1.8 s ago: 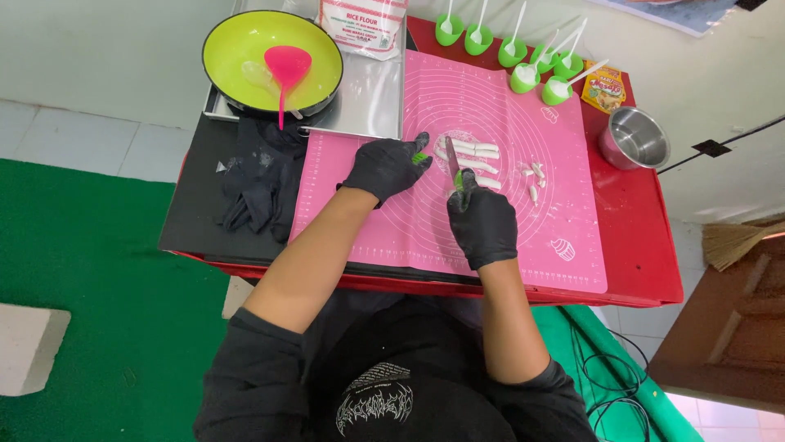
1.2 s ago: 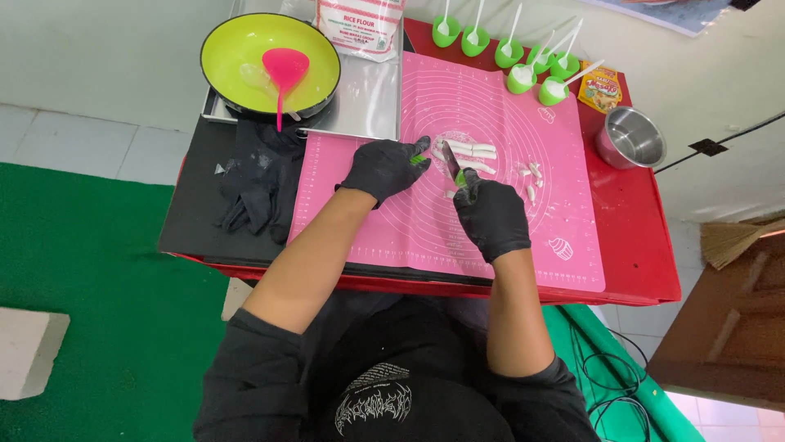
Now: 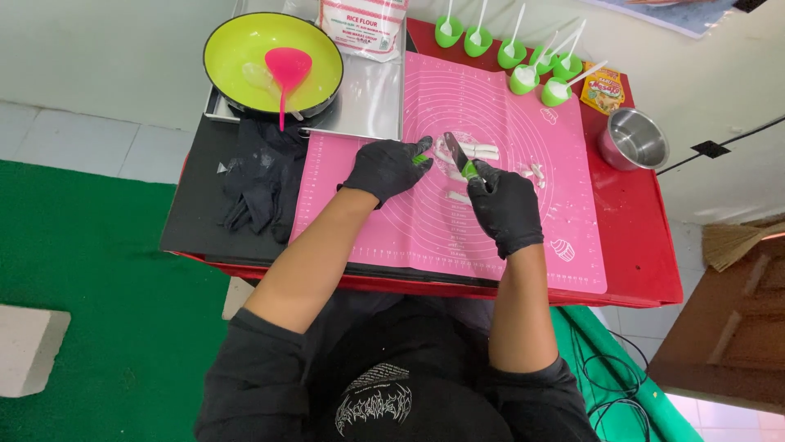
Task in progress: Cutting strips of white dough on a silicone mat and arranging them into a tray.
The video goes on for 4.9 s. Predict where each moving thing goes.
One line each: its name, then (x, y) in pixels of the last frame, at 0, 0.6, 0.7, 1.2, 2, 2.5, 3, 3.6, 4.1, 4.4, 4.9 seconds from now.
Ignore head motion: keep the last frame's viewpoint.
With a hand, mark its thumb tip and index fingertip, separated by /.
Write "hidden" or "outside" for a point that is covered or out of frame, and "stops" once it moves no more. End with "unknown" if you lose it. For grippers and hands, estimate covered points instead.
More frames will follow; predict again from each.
knife with green handle: (466, 166) (460, 166) (464, 167) (544, 149) (531, 138) stops
green knife sheath: (420, 160) (419, 157) (418, 153) (417, 148) (411, 142) (412, 143) (415, 147) stops
right hand: (474, 181)/(477, 167) (472, 184)/(473, 169) (476, 184)/(475, 168) (559, 167)/(555, 149) (477, 136)/(464, 122) (434, 134)/(432, 125) (532, 161)/(524, 156) (527, 209)/(531, 177) (530, 194)/(525, 187) (541, 174)/(539, 164) (526, 180)/(527, 171)

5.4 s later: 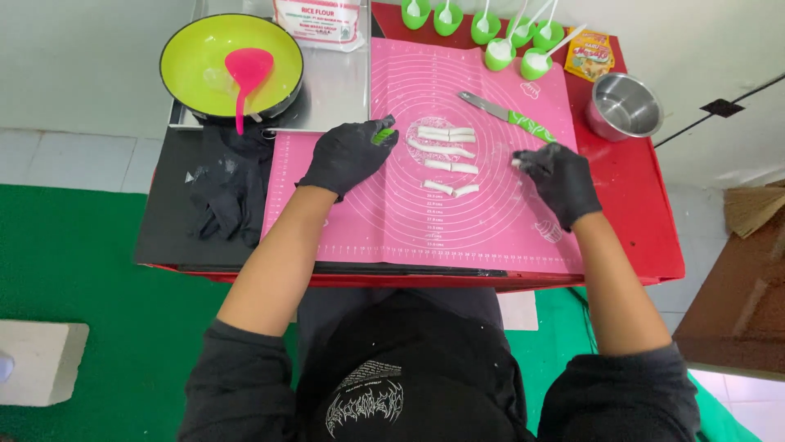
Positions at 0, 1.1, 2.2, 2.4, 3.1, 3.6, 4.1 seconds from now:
green knife sheath: (383, 135) (375, 128) (383, 109) (399, 100) (414, 94) (407, 99) (398, 104)
clump of white dough scraps: (518, 162) (557, 197) (564, 169) (535, 164) (522, 159) (528, 159) (528, 159)
left hand: (393, 136)/(390, 123) (383, 131)/(384, 104) (399, 110)/(396, 87) (409, 109)/(405, 88) (418, 100)/(415, 84) (427, 68)/(411, 42) (168, 16)/outside
right hand: (516, 166)/(515, 158) (553, 200)/(553, 188) (563, 177)/(562, 162) (534, 168)/(533, 161) (535, 157)/(515, 148) (520, 153)/(521, 141) (536, 145)/(531, 136)

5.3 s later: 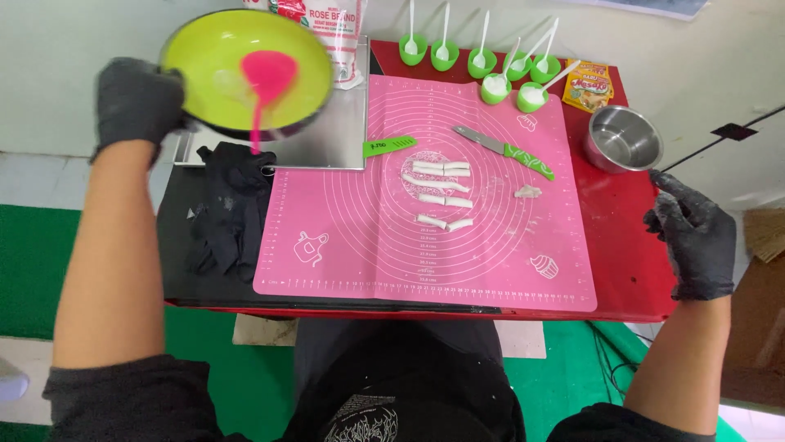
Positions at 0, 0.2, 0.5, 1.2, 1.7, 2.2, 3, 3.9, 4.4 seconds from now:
lime-green pan with pink ladle: (247, 72) (387, 106) (577, 236) (628, 253) (612, 243) stops
left hand: (173, 71)/(162, 95) (292, 121)/(298, 111) (513, 193)/(503, 218) (577, 212)/(548, 199) (432, 113)/(428, 147) (409, 109)/(402, 79) (392, 137)/(391, 97) stops
right hand: (663, 199)/(656, 174) (690, 205)/(681, 183) (761, 221)/(756, 189) (708, 203)/(698, 175) (579, 201)/(566, 175) (501, 125)/(498, 100) (456, 170)/(460, 153) stops

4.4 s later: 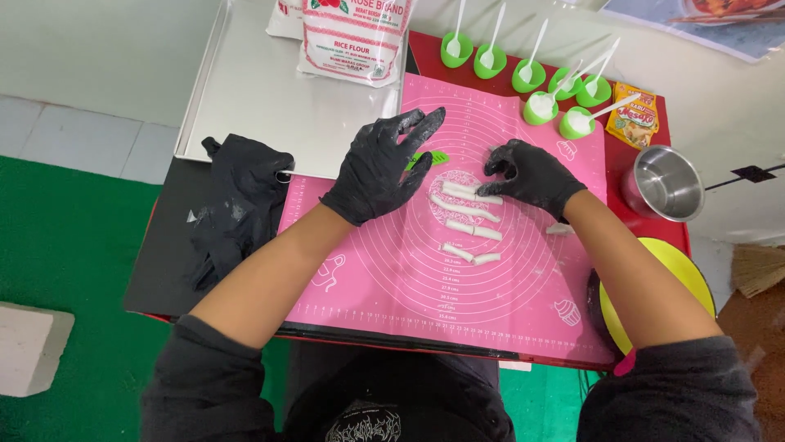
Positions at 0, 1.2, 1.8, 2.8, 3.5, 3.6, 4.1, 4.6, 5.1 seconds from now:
knife with green handle: hidden hidden (540, 178) (577, 227) (562, 226) (561, 227) (574, 222) (574, 295) (530, 300)
left hand: (429, 156)/(439, 114) (414, 153)/(412, 131) (411, 155)/(412, 135) (426, 159)/(435, 138) (425, 160)/(435, 139) (424, 160)/(435, 140) (425, 161)/(436, 139) (427, 168)/(439, 149) (425, 169)/(437, 152)
right hand: (480, 194)/(488, 174) (480, 162)/(478, 154) (551, 193)/(556, 174) (599, 239)/(588, 218) (578, 233)/(570, 218) (577, 232)/(569, 218) (594, 234)/(588, 212) (580, 318)/(588, 289) (540, 323)/(542, 296)

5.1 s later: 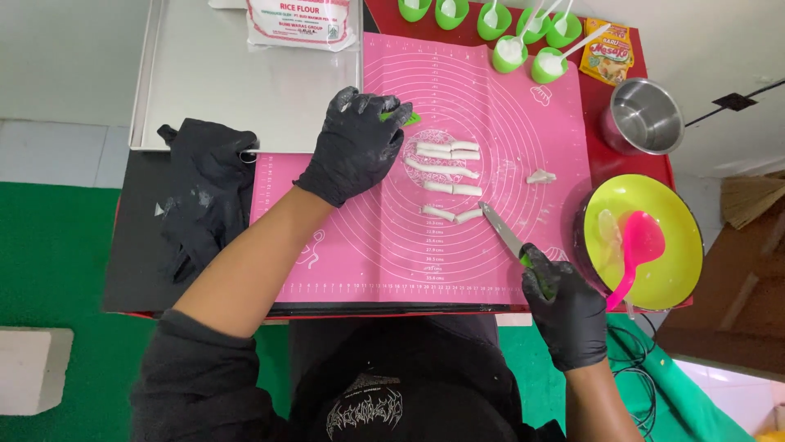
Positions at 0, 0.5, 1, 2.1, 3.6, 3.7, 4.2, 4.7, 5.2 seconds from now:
knife with green handle: (520, 253) (515, 247) (511, 244) (528, 244) (510, 268) (509, 269) (520, 272) (523, 274) (514, 274)
left hand: (397, 131)/(408, 111) (397, 131)/(407, 108) (395, 131)/(407, 110) (402, 136)/(411, 113) (453, 227)/(474, 208) (454, 226)/(478, 207) (460, 226)/(472, 200) (464, 234)/(474, 197) (464, 234)/(472, 198)
right hand: (531, 273)/(531, 246) (524, 266)/(527, 240) (520, 262)/(525, 237) (536, 262)/(543, 237) (517, 289)/(523, 262) (516, 288)/(521, 260) (526, 288)/(531, 264) (530, 289)/(535, 264) (524, 292)/(529, 269)

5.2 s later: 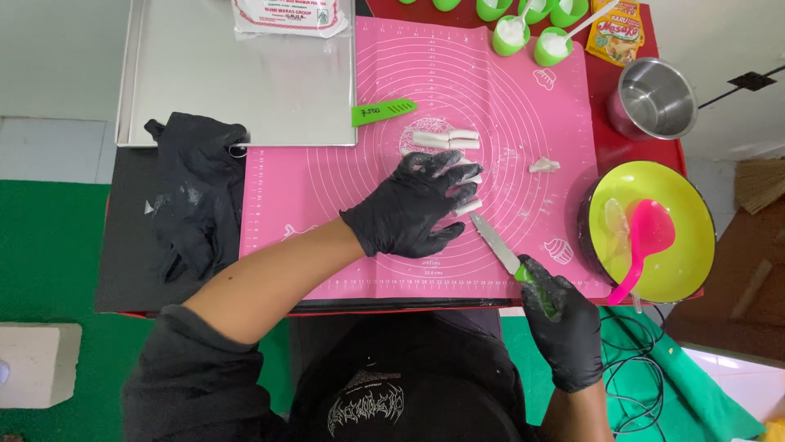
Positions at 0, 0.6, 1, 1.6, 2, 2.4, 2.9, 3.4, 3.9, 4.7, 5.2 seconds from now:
knife with green handle: (516, 268) (527, 270) (532, 273) (544, 277) (542, 277) (538, 270) (527, 262) (526, 260) (522, 260) (527, 241) (528, 242)
short white dough strip: (467, 207) (472, 216) (473, 214) (473, 217) (475, 222) (420, 145) (305, 71) (329, 91) (327, 118) stops
left hand: (464, 228)/(472, 190) (471, 236)/(483, 188) (474, 228)/(473, 200) (470, 214)/(471, 199) (469, 217)/(468, 214) (419, 161)/(404, 141) (305, 70)/(295, 68) (331, 96)/(312, 87) (333, 127)/(312, 112) (332, 128)/(311, 110) (328, 121)/(316, 109)
right hand: (527, 286)/(532, 262) (537, 290)/(540, 264) (544, 291)/(546, 267) (553, 299)/(561, 274) (552, 297)/(560, 272) (550, 289)/(557, 265) (538, 279)/(543, 254) (537, 277)/(540, 252) (535, 277)/(535, 252) (540, 258)/(541, 236) (540, 260)/(545, 236)

